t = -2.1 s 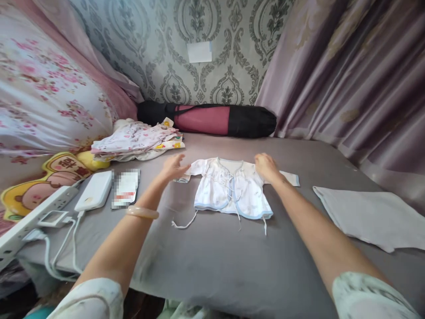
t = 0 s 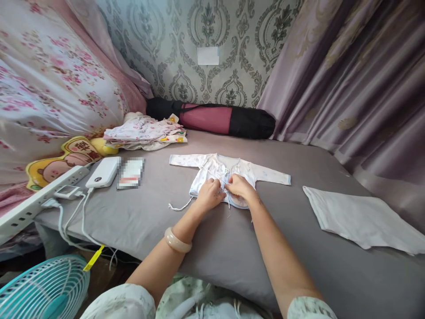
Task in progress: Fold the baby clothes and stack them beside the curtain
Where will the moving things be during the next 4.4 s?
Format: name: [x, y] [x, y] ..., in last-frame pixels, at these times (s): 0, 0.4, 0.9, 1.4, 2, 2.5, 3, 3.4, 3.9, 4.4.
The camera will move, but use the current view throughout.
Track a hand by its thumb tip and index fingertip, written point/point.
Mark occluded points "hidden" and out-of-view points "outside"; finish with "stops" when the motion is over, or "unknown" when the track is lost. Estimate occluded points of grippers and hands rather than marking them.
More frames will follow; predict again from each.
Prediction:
left hand: [223, 193]/[221, 188] [217, 190]/[219, 190] [226, 185]/[228, 187] [225, 190]/[228, 189] [220, 189]/[221, 188] [220, 185]/[215, 174] unknown
right hand: [227, 185]/[228, 184] [228, 187]/[229, 181] [231, 175]/[232, 172] [226, 176]/[226, 171] [247, 185]/[244, 188] [225, 167]/[225, 164] [230, 166]/[229, 162] [211, 161]/[210, 159] [210, 152]/[210, 150] [234, 168]/[227, 165]

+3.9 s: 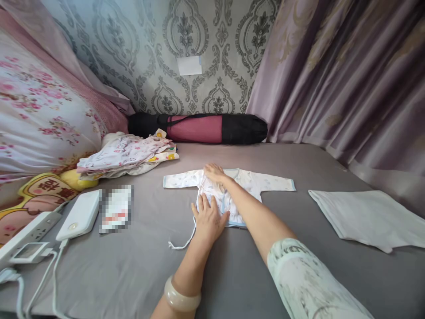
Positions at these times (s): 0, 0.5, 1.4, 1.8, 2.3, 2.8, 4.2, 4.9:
white baby shirt with blue trim: [227, 196] [230, 197] [228, 196] [228, 197] [234, 205] [232, 205] [231, 200] [231, 198]
left hand: [226, 212]/[214, 200] [227, 211]/[221, 211] [222, 214]/[221, 210] [234, 214]/[229, 199] [210, 232]/[206, 211] [178, 257]/[177, 256] [204, 217]/[193, 227] [229, 187]/[223, 189]
right hand: [206, 168]/[206, 164] [235, 182]/[227, 180] [226, 184]/[226, 179] [238, 206]/[237, 193] [273, 251]/[264, 235] [268, 244]/[270, 252] [263, 222]/[269, 233] [250, 181]/[244, 182]

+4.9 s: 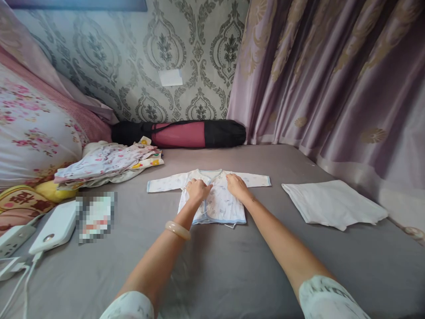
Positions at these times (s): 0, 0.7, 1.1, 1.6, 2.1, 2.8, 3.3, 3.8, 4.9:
left hand: [210, 186]/[206, 188] [205, 188]/[201, 190] [217, 194]/[218, 186] [227, 202]/[216, 189] [235, 184]/[233, 178] [241, 187]/[235, 174] [213, 178]/[210, 171] [158, 181]/[153, 180] [154, 173]/[152, 174]
right hand: [229, 179]/[225, 181] [214, 178]/[219, 171] [218, 190]/[219, 180] [260, 171]/[260, 168] [264, 177]/[265, 176] [248, 160]/[246, 159] [236, 166]/[234, 166] [218, 178]/[212, 171] [186, 177]/[187, 174]

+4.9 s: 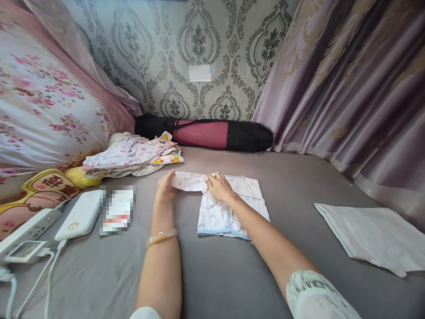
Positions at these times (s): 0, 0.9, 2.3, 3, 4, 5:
left hand: [175, 172]/[174, 173] [181, 161]/[182, 162] [212, 185]/[214, 179] [228, 185]/[231, 180] [229, 191]/[226, 179] [227, 236]/[226, 215]
right hand: [208, 182]/[208, 178] [219, 177]/[218, 172] [246, 185]/[245, 177] [236, 191]/[235, 180] [240, 191]/[237, 182] [250, 233]/[243, 213]

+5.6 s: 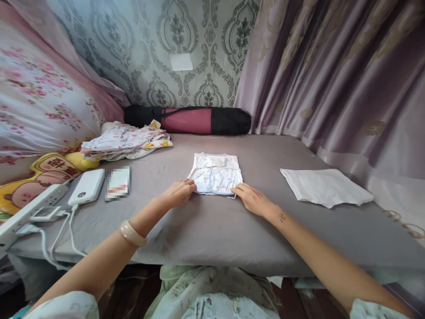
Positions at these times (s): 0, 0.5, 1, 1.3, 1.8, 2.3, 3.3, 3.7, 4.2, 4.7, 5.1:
white baby shirt with blue trim: [216, 175] [215, 174] [218, 193] [217, 181] stops
left hand: [189, 193]/[194, 195] [188, 188]/[202, 187] [189, 209]/[199, 206] [193, 175]/[195, 177] [196, 167]/[197, 167] [195, 168]/[194, 169] [216, 180]/[215, 171] [212, 179]/[210, 170] [202, 175]/[200, 167] [195, 171]/[197, 167] [193, 171]/[196, 167]
right hand: [244, 196]/[231, 196] [243, 191]/[225, 187] [257, 216]/[234, 213] [246, 182]/[235, 176] [238, 172]/[230, 168] [235, 168]/[235, 168] [220, 179]/[216, 170] [223, 178]/[222, 170] [229, 176]/[232, 168] [219, 176]/[220, 168] [211, 176]/[211, 169]

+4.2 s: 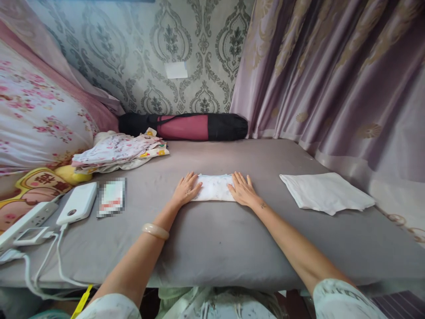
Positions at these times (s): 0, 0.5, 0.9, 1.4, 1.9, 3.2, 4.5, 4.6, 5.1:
left hand: [200, 184]/[197, 176] [192, 181]/[195, 176] [190, 180]/[194, 175] [185, 177]/[188, 172] [184, 174]/[189, 171] [196, 174]/[197, 172] [213, 184]/[212, 176] stops
right hand: [227, 185]/[231, 175] [217, 186]/[219, 176] [209, 186]/[209, 178] [198, 186]/[200, 176] [185, 190]/[186, 176] [235, 175]/[232, 176] [215, 185]/[214, 176] stops

